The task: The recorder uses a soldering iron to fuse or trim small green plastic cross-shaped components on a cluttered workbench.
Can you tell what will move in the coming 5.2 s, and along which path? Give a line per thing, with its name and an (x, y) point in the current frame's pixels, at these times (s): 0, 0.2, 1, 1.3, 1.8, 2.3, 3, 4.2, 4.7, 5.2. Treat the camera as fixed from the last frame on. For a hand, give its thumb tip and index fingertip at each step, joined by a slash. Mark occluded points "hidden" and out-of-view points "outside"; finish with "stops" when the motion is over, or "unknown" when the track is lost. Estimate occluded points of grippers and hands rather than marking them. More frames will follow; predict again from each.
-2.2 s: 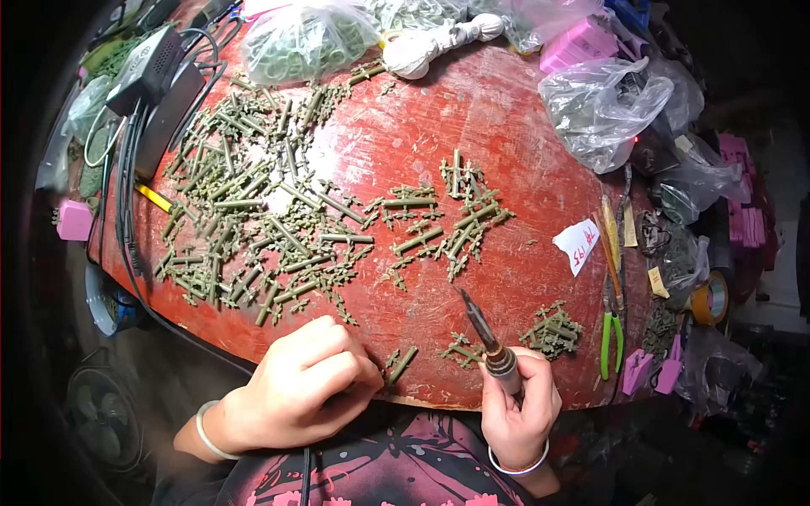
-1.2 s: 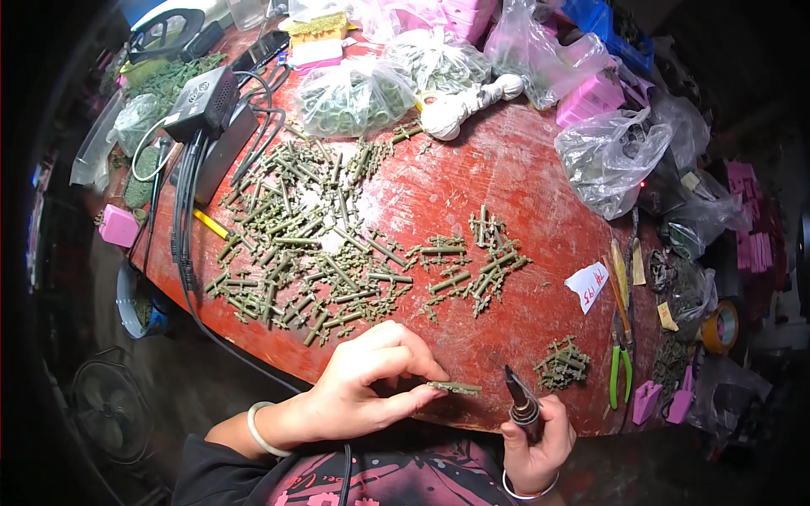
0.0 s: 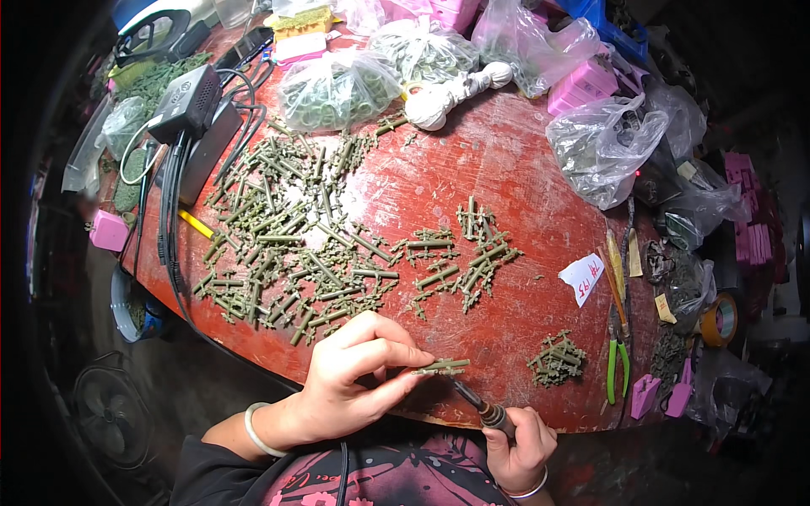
soldering iron: (492, 415) (499, 416) (514, 360) (512, 356) (501, 404) (494, 401) (565, 401) (559, 391) (518, 372) (459, 338)
green plastic sprue with crosses: (443, 367) (441, 365) (447, 375) (449, 373) (443, 359) (442, 359) (503, 390) hidden hidden hidden
green plastic sprue with crosses: (437, 277) (437, 277) (437, 277) (437, 277) (437, 277) (437, 277) (437, 277) (450, 323) (429, 340) (427, 337)
left hand: (412, 375)/(426, 359) (411, 374)/(425, 358) (433, 387)/(438, 368) (428, 378)/(420, 366) (421, 370)/(413, 363) (422, 372)/(411, 363) (441, 400)/(436, 388) (382, 342)/(437, 326) (383, 368)/(408, 341) (392, 367)/(411, 343)
right hand: (470, 425)/(500, 413) (472, 426)/(501, 415) (468, 385)/(491, 369) (468, 386)/(493, 373) (490, 417)/(509, 407) (482, 414)/(505, 405) (519, 404)/(545, 396) (523, 397)/(547, 393) (484, 393)/(512, 387) (468, 365)/(471, 341)

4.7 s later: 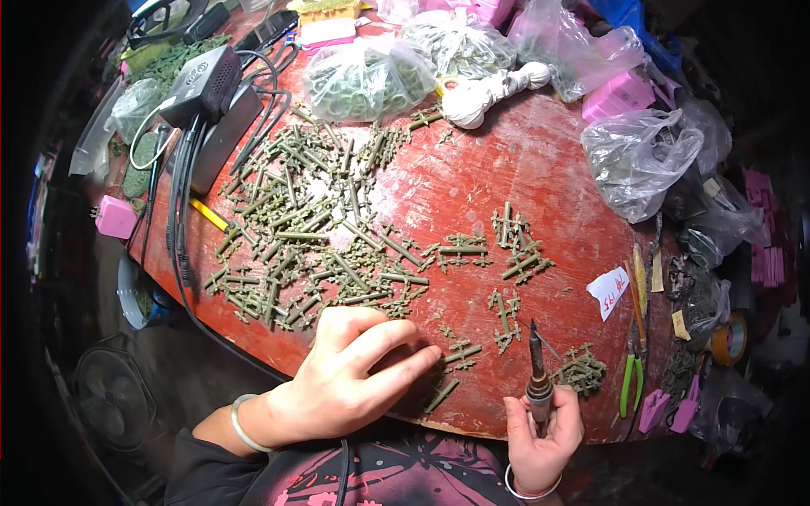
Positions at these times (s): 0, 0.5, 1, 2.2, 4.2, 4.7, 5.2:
soldering iron: (539, 383) (485, 348) (475, 343) (502, 387) (503, 388) stops
right hand: (503, 403)/(532, 399) (492, 376)/(499, 352) (473, 372)/(490, 357) (494, 405)/(520, 397) stops

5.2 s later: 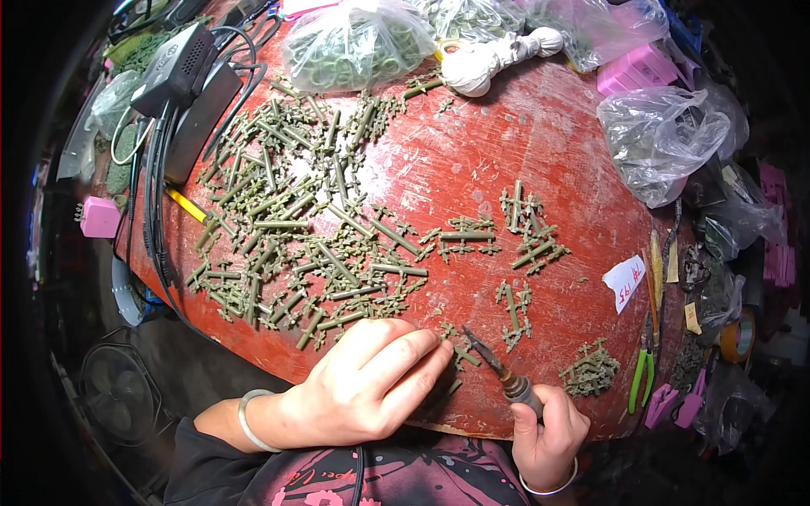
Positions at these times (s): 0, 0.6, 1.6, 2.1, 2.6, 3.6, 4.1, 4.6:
soldering iron: (514, 385) (526, 370) (515, 393) (511, 393) (518, 394) (503, 414) stops
green plastic sprue with crosses: hidden (458, 349) (447, 390) (447, 400) (445, 379) (446, 376) (447, 375) hidden
right hand: (500, 403)/(530, 395) (495, 392)/(526, 385) (469, 400)/(507, 393) (474, 405)/(507, 395) (486, 413)/(521, 398) (489, 428)/(511, 416) stops

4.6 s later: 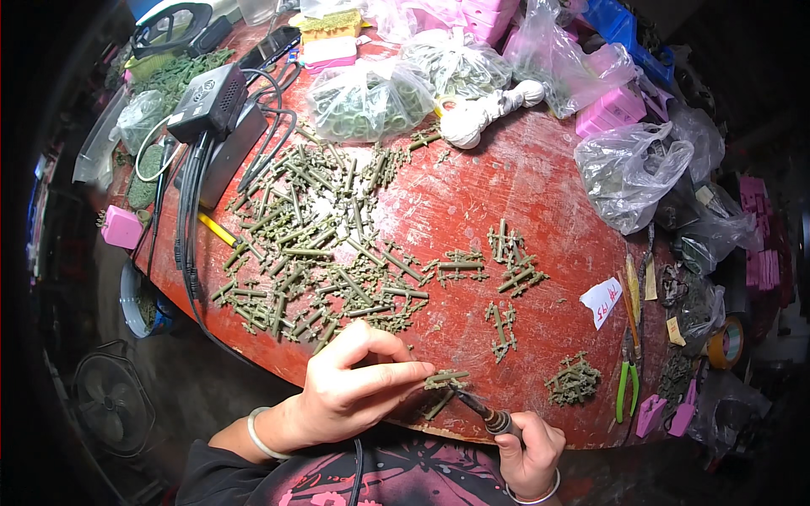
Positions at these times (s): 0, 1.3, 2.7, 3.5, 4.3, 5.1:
soldering iron: (496, 421) (529, 388) (544, 410) (473, 355) (523, 429) (511, 415)
green plastic sprue with crosses: hidden (468, 390) (524, 394) hidden (530, 401) (530, 401)
green plastic sprue with crosses: (501, 329) (501, 329) (458, 355) (447, 340) (478, 351) (477, 356)
right hand: (488, 433)/(506, 425) (485, 403)/(508, 392) (516, 414)/(539, 409) (478, 375)/(496, 364) (502, 444)/(532, 423) (505, 434)/(527, 416)

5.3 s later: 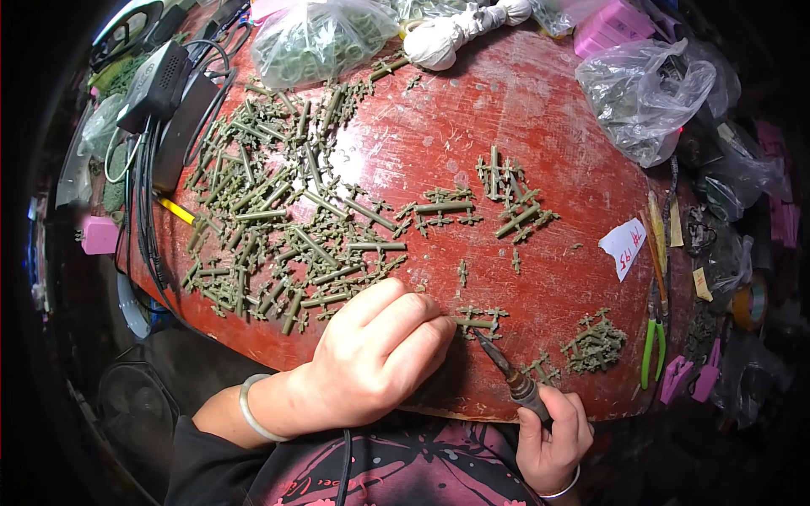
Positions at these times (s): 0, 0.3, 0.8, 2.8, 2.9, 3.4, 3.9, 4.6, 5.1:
soldering iron: (520, 385) (520, 384) (518, 384) (518, 386) (518, 386) (537, 393) (541, 395) (550, 396) (556, 397)
left hand: (428, 334)/(444, 321) (426, 339)/(445, 323) (426, 340)/(444, 324) (427, 351)/(444, 331) (427, 353)/(444, 332) (426, 349)/(443, 328) (426, 345)/(443, 329) (426, 343)/(444, 328) (425, 325)/(443, 320)

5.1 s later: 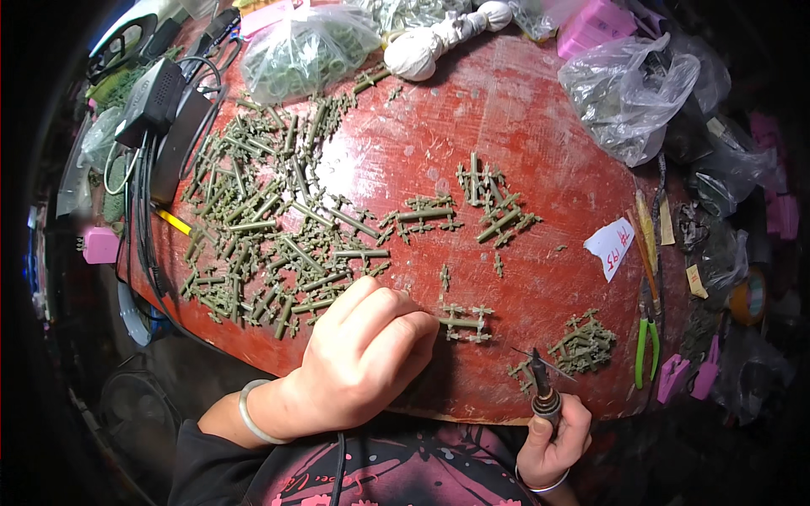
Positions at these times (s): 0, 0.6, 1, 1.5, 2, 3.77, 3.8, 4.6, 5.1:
soldering iron: (545, 400) (555, 391) (552, 391) (550, 389) (555, 390) (557, 394) (564, 398) (574, 395) (539, 311)
green plastic sprue with crosses: (462, 323) (471, 313) (467, 313) (471, 321) (478, 309) (469, 325) (475, 329) (514, 344) hidden
green plastic sprue with crosses: (424, 214) (424, 214) (424, 214) (424, 214) (424, 214) (424, 214) (424, 214) (427, 218) (409, 369)
left hand: (411, 330)/(426, 325) (432, 336)/(424, 330) (434, 332)/(424, 330) (447, 338)/(434, 331) (445, 339)/(448, 330) (429, 339)/(438, 338) (433, 341)/(442, 340) (396, 235)/(396, 219) (375, 364)/(371, 359)
right hand: (527, 420)/(550, 396) (538, 412)/(551, 396) (535, 411)/(549, 397) (533, 406)/(560, 392) (536, 409)/(556, 397) (531, 407)/(559, 392) (537, 410)/(564, 395) (557, 410)/(572, 394) (508, 343)/(540, 322)

